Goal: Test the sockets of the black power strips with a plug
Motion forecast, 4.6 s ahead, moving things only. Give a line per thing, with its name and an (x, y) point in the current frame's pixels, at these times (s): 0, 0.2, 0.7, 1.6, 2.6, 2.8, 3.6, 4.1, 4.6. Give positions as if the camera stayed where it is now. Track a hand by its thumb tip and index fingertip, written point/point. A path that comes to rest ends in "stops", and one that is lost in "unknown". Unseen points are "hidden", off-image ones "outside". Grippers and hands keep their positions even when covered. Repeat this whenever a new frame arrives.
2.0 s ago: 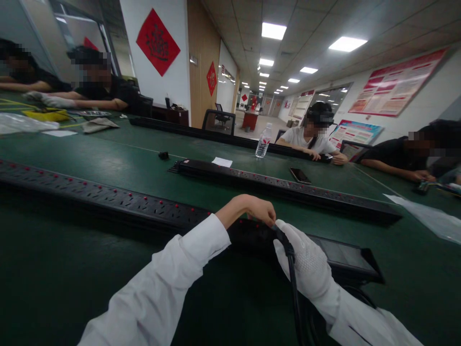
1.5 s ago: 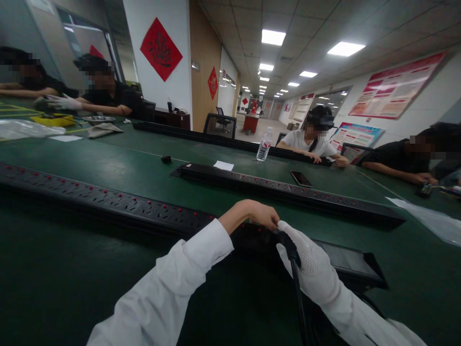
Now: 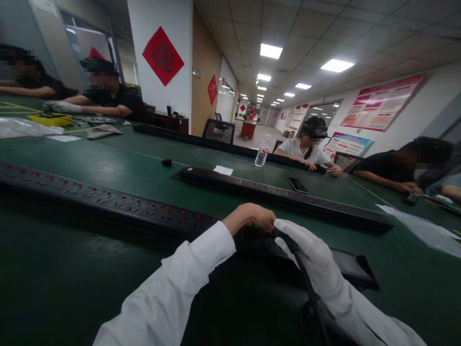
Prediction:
black plug with cable: (282, 236) (274, 229) (273, 242) (272, 246) (269, 249) stops
left hand: (269, 234)/(276, 234) (264, 230)/(273, 231) (263, 230)/(266, 230) (263, 230)/(268, 228) (265, 230)/(263, 236) (258, 231)/(261, 229) (253, 257)/(261, 235) (252, 257)/(259, 234) (247, 249)/(257, 221)
right hand: (284, 244)/(279, 222) (277, 238)/(272, 219) (272, 244)/(268, 227) (273, 244)/(265, 227) (270, 249)/(263, 228) (272, 252)/(264, 230) stops

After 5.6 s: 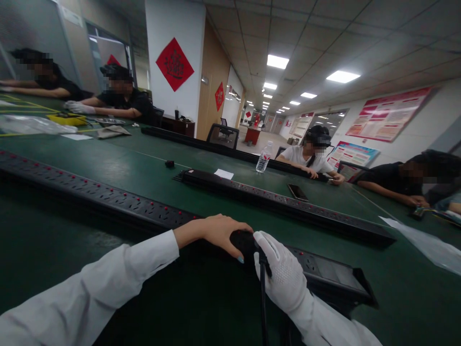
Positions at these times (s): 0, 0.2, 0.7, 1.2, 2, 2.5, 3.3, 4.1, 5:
black plug with cable: (261, 255) (262, 255) (261, 255) (261, 255) (270, 236) (252, 229) (244, 240) stops
left hand: (242, 258)/(256, 231) (243, 258)/(256, 231) (245, 258)/(255, 232) (244, 261)/(250, 232) (244, 260)/(244, 226) (243, 259)/(240, 235) stops
right hand: (262, 257)/(258, 235) (261, 258)/(258, 236) (259, 258)/(258, 235) (259, 258)/(257, 235) (256, 230)/(258, 234) (241, 224)/(243, 227) (235, 233)/(242, 234) stops

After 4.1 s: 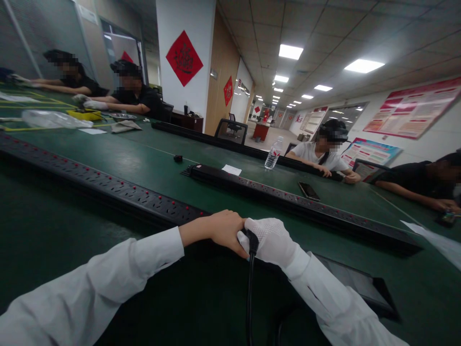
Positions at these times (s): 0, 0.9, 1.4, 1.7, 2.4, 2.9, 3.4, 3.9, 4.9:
left hand: (247, 258)/(249, 235) (247, 257)/(248, 235) (247, 259)/(249, 235) (248, 258)/(249, 234) (247, 258)/(249, 235) (247, 258)/(248, 235) (247, 258)/(249, 234) (248, 259)/(247, 234) (218, 245)/(216, 214)

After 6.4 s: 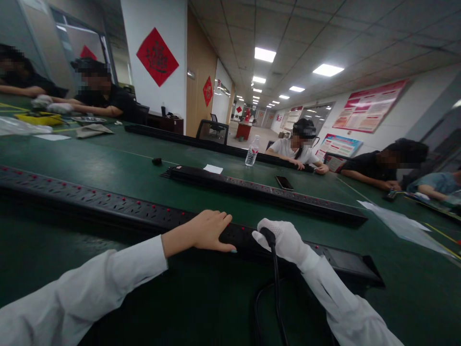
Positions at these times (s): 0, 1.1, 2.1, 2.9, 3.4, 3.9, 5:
black plug with cable: (268, 236) (253, 226) (249, 235) stops
long black power strip with red indicators: (160, 218) (168, 220) (175, 220) stops
left hand: (236, 250)/(230, 223) (234, 249)/(229, 223) (235, 247)/(230, 223) (235, 245)/(237, 218) (235, 245)/(241, 218) (235, 244)/(239, 221) (235, 244)/(237, 222)
right hand: (258, 233)/(262, 234) (242, 222)/(245, 226) (238, 231)/(240, 225) (239, 231)/(240, 226) (239, 231)/(238, 224) stops

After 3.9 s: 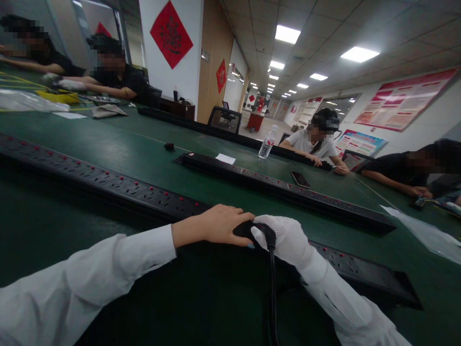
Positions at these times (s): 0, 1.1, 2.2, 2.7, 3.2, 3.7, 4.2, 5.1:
black plug with cable: (269, 235) (269, 234) (268, 235) (280, 231) (266, 222) (257, 226) (255, 223) (250, 232)
long black power strip with red indicators: (188, 210) (188, 210) (188, 211) (187, 211) (194, 213) stops
left hand: (253, 244)/(256, 218) (253, 244)/(254, 218) (253, 244)/(254, 219) (253, 250)/(238, 220) stops
right hand: (256, 228)/(256, 223) (257, 228)/(255, 220) (257, 229)/(255, 220) (266, 220)/(266, 222) (255, 214)/(254, 219) (245, 219)/(250, 221) (243, 217)/(249, 219) (240, 223)/(250, 224)

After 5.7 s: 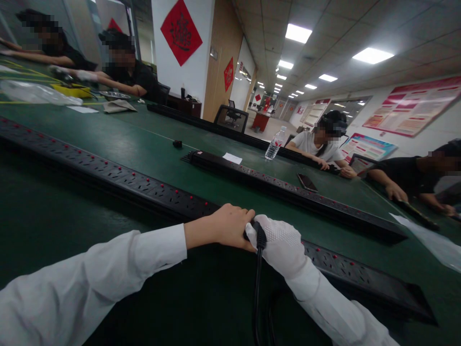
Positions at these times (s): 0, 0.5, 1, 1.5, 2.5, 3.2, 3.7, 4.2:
black plug with cable: (259, 235) (259, 234) (259, 234) (259, 234) (260, 234) (260, 234) (262, 234) (298, 251)
right hand: (253, 226)/(260, 227) (252, 226)/(260, 227) (252, 226)/(260, 227) (251, 227)/(260, 227) (252, 226)/(261, 226) (251, 228)/(258, 227) (251, 226)/(261, 226) (285, 241)/(290, 241)

